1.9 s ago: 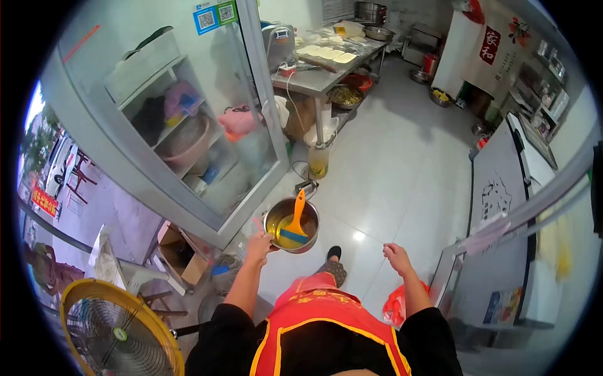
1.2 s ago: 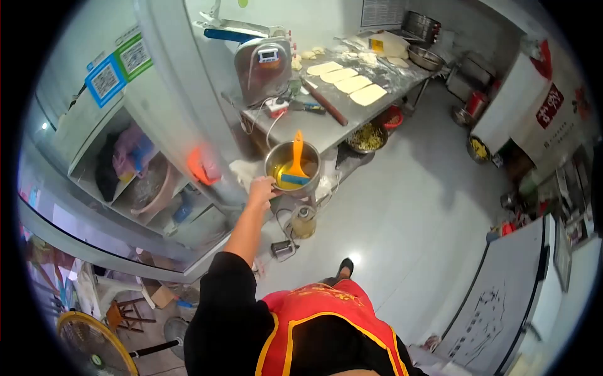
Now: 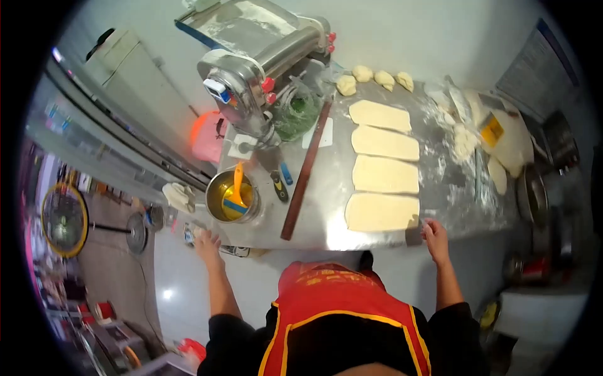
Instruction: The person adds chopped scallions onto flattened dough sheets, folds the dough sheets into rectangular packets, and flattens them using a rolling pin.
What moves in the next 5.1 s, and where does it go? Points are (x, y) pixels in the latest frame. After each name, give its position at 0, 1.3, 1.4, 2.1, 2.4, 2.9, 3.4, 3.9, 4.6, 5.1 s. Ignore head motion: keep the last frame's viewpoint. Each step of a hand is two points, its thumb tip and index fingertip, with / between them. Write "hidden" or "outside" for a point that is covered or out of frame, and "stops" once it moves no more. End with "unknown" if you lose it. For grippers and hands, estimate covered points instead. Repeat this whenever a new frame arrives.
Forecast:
white and blue seasoning bag: (332, 74) (336, 68) (343, 62) (361, 167) (369, 187) (366, 185) (377, 204) (366, 194) (349, 167) (333, 185)
left hand: (203, 229)/(210, 230) (343, 166)/(330, 157) (343, 166)/(330, 159) (339, 169)/(365, 167) (336, 181)/(352, 173) (343, 188)/(350, 180) (354, 200)/(363, 195) (351, 193)/(361, 189) (342, 182)/(348, 178) (314, 196)/(321, 194)
right hand: (426, 226)/(424, 221) (345, 60)/(346, 59) (351, 54)/(351, 54) (385, 148)/(374, 142) (399, 169)/(389, 162) (392, 181)/(383, 179) (373, 210)/(368, 208) (367, 199)/(359, 193) (375, 150)/(377, 151) (431, 150)/(429, 147)

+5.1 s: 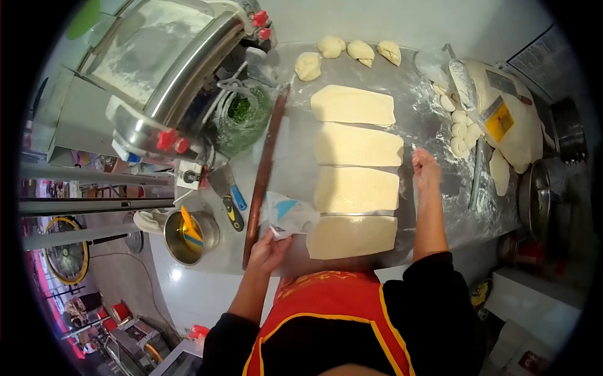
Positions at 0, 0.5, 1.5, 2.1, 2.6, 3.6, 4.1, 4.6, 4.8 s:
white and blue seasoning bag: (288, 215) (285, 211) (286, 217) (284, 228) (283, 230) (281, 223) (280, 219) (302, 186) (305, 184)
left hand: (269, 228)/(279, 221) (269, 215)/(272, 207) (265, 223)/(273, 212) (257, 233)/(270, 226) (255, 237)/(267, 231) (255, 232)/(267, 227) (257, 228)/(264, 218) (275, 195)/(285, 188) (276, 192)/(287, 186)
right hand: (418, 154)/(417, 148) (393, 103)/(390, 101) (401, 147)/(399, 145) (367, 192)/(366, 186) (393, 222)/(391, 217) (377, 197)/(373, 192) (371, 122)/(367, 116) (357, 91)/(354, 90) (361, 92)/(356, 91)

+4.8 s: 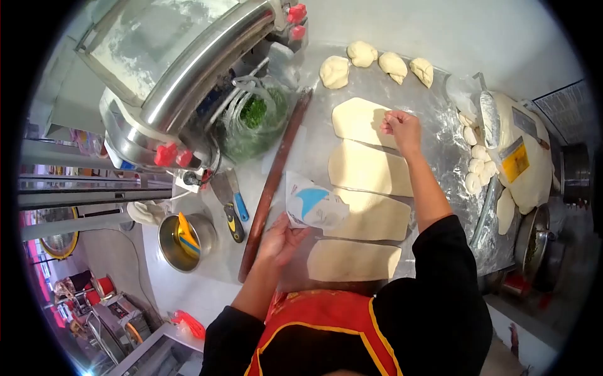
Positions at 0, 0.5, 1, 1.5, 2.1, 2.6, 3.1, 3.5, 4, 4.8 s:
white and blue seasoning bag: (315, 203) (315, 203) (350, 115) (327, 47) stops
handful of chopped scallions: hidden hidden hidden hidden hidden hidden (347, 108) (365, 117) (367, 162) (368, 200)
left hand: (285, 211)/(296, 206) (286, 212)/(298, 208) (302, 196)/(299, 186) (303, 222)/(286, 203) (308, 223)/(292, 203) (315, 222)/(304, 203) (306, 221)/(293, 203) stops
right hand: (390, 115)/(385, 112) (381, 159)/(382, 152) (365, 105)/(356, 107) (269, 109)/(268, 108) (270, 111)/(261, 106) (268, 112)/(263, 106) (338, 107)/(340, 110) (362, 123)/(371, 113) (360, 171)/(369, 157) (368, 206)/(372, 202)

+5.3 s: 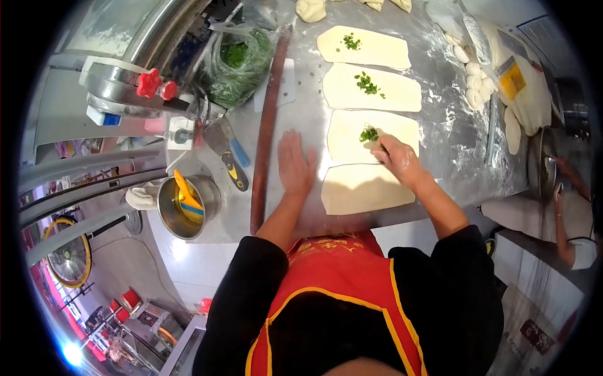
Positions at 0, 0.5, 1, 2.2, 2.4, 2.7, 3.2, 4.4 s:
handful of chopped scallions: (373, 138) (360, 189) (394, 169) (377, 32) (373, 32) (378, 36) hidden hidden
right hand: (374, 154)/(381, 148) (355, 199)/(357, 180) (388, 161)/(388, 163) (378, 16)/(371, 22) (378, 15)/(370, 21) (384, 17)/(376, 23) (238, 35)/(233, 45) (399, 47)/(381, 48)

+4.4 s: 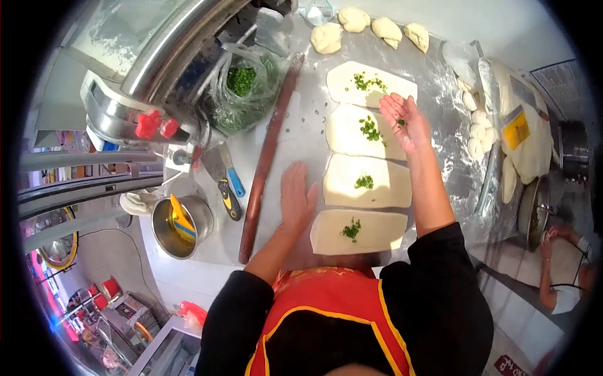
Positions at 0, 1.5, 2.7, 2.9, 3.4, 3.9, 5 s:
left hand: (314, 185)/(304, 166) (389, 207)/(386, 188) (321, 201)/(315, 181) (313, 211)/(306, 190) (306, 216)/(300, 196) (306, 213)/(299, 192) (301, 216)/(297, 198)
right hand: (409, 97)/(391, 96) (426, 199)/(401, 193) (360, 152)/(380, 133) (342, 150)/(360, 128) (371, 155)/(390, 135) (353, 116)/(365, 95) (389, 185)/(397, 162)

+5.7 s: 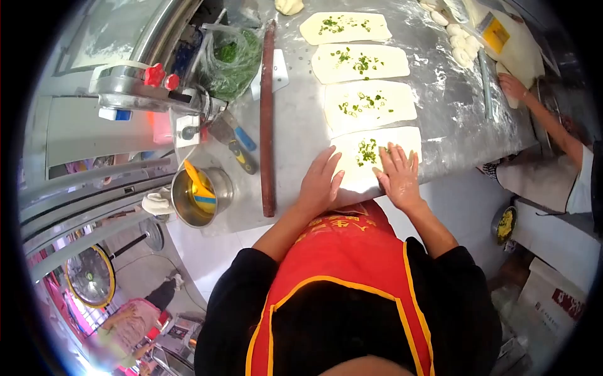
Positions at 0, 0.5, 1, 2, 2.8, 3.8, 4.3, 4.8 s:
flattened dough sheet: (373, 157) (373, 157) (373, 157) (373, 151) (363, 161) (363, 156) (350, 161) (342, 164)
left hand: (341, 174)/(338, 155) (355, 176)/(363, 160) (362, 181)/(363, 165) (412, 137)/(415, 129) (354, 133)/(363, 129) (380, 166)/(374, 145) (340, 163)/(335, 154) (325, 175)/(318, 161)
right hand: (378, 173)/(385, 150) (362, 185)/(369, 164) (382, 173)/(385, 153) (413, 157)/(417, 157) (382, 168)/(381, 157) (387, 151)/(393, 147) (356, 169)/(353, 154) (333, 175)/(328, 149)

